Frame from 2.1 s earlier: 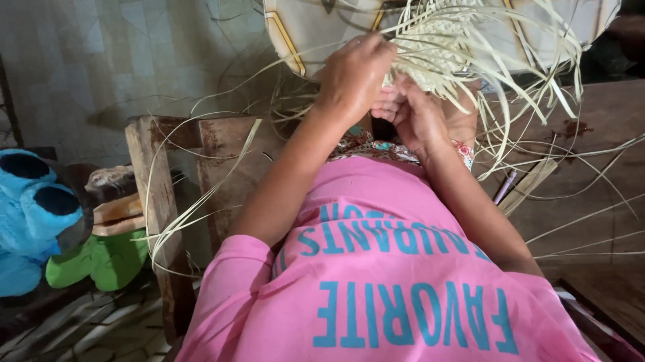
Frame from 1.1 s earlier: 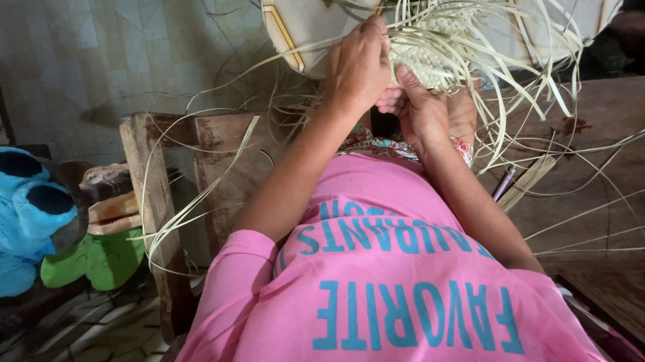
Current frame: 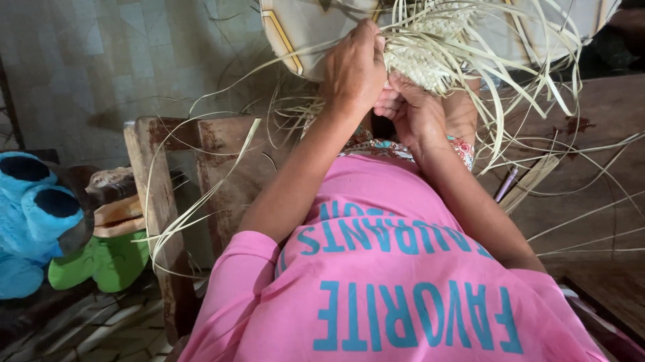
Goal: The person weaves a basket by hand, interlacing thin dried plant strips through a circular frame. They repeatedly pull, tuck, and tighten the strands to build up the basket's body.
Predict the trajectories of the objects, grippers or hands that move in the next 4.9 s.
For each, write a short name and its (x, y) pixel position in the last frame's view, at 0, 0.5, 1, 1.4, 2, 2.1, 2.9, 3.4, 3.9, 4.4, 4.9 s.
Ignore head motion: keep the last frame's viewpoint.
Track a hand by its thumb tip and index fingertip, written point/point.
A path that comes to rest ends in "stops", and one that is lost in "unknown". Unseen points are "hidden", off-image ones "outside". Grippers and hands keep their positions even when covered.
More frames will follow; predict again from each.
left hand: (371, 39)/(376, 41) (386, 56)/(385, 45) (381, 46)/(386, 40) (377, 44)/(379, 38) (371, 42)/(377, 34) (375, 41)/(377, 38) (368, 45)/(383, 24) (382, 47)/(384, 40) (380, 47)/(383, 44) (380, 44)/(384, 52) (376, 40)/(380, 46)
right hand: (390, 77)/(383, 85) (405, 76)/(393, 78) (401, 74)/(389, 73) (395, 77)/(387, 84) (395, 77)/(389, 84) (395, 75)/(387, 83) (390, 78)/(380, 88) (395, 75)/(385, 79) (399, 71)/(389, 74) (392, 73)/(385, 77) (388, 76)/(383, 83)

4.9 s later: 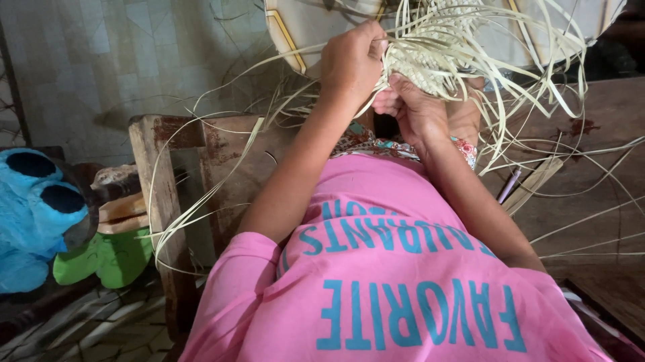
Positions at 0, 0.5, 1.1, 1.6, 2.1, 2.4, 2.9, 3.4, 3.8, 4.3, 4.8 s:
woven straw basket with loose strips: (429, 55) (427, 55) (431, 55) (426, 54) (418, 51) (399, 31) (325, 38) (325, 45) (310, 67) (304, 67) (314, 69)
left hand: (380, 40)/(383, 46) (369, 48)/(376, 54) (380, 65)/(368, 63) (390, 137)/(384, 119) (412, 110)/(412, 98) (374, 63)/(373, 66) (299, 71)/(296, 59) (292, 39)/(300, 34) (283, 35)/(294, 44) (275, 43)/(286, 66) (292, 52)/(292, 57)
right hand: (391, 77)/(385, 84) (391, 79)/(386, 84) (388, 78)/(386, 83) (400, 162)/(390, 140) outside outside unknown

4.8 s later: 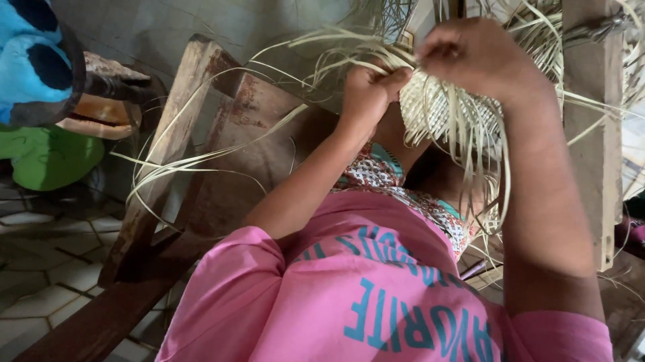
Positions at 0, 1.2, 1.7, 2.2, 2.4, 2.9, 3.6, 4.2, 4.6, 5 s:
woven straw basket with loose strips: (450, 108) (479, 106) (529, 106) (539, 121) (567, 111) (584, 100) (597, 99) (608, 92) (597, 104) (589, 105)
left hand: (409, 73)/(404, 77) (411, 78)/(406, 80) (424, 8)/outside outside outside (602, 96)/(639, 69) (592, 74)/(610, 71) (628, 28)/outside (615, 70)/(593, 92) (592, 90)/(580, 99)
right hand: (427, 67)/(419, 66) (407, 126)/(419, 113) (483, 115)/(481, 86) (521, 136)/(547, 135) (536, 137)/(570, 127) (546, 134)/(581, 118) (566, 113)/(608, 111) (564, 123)/(609, 133) (570, 125)/(609, 133) (563, 127)/(598, 138)

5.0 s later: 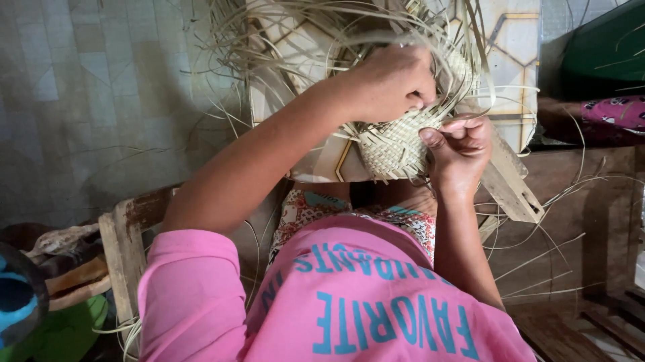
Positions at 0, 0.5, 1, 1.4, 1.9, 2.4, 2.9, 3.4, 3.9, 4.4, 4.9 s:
left hand: (417, 102)/(412, 114) (415, 102)/(399, 109) (420, 103)/(410, 114) (422, 102)/(412, 113) (405, 122)/(416, 100) (408, 119)/(417, 106) (413, 107)/(410, 110) (412, 108)/(404, 114) (414, 113)/(412, 115) stops
right hand: (423, 131)/(453, 130) (420, 127)/(447, 124) (429, 118)/(442, 118) (440, 98)/(436, 96) (434, 90)/(432, 100) (439, 81)/(445, 91) (449, 70)/(444, 81) (423, 98)/(425, 90) (433, 83)/(433, 79) (428, 103)/(435, 86) (442, 95)/(443, 84)

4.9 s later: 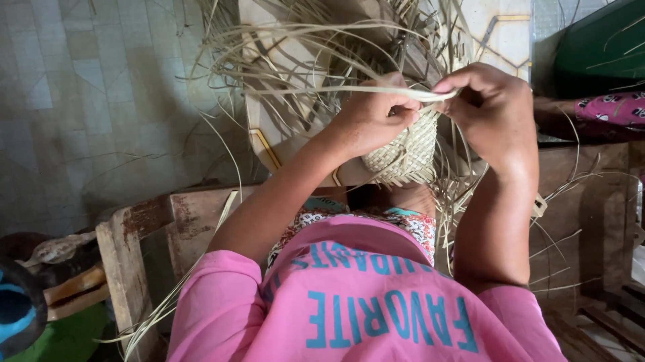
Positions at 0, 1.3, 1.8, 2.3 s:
left hand: (415, 112)/(409, 121) (411, 87)/(425, 110) (405, 97)/(411, 109) (394, 84)/(418, 99)
right hand: (441, 98)/(442, 87) (435, 125)/(444, 126) (428, 126)/(434, 126) (429, 124)/(440, 125)

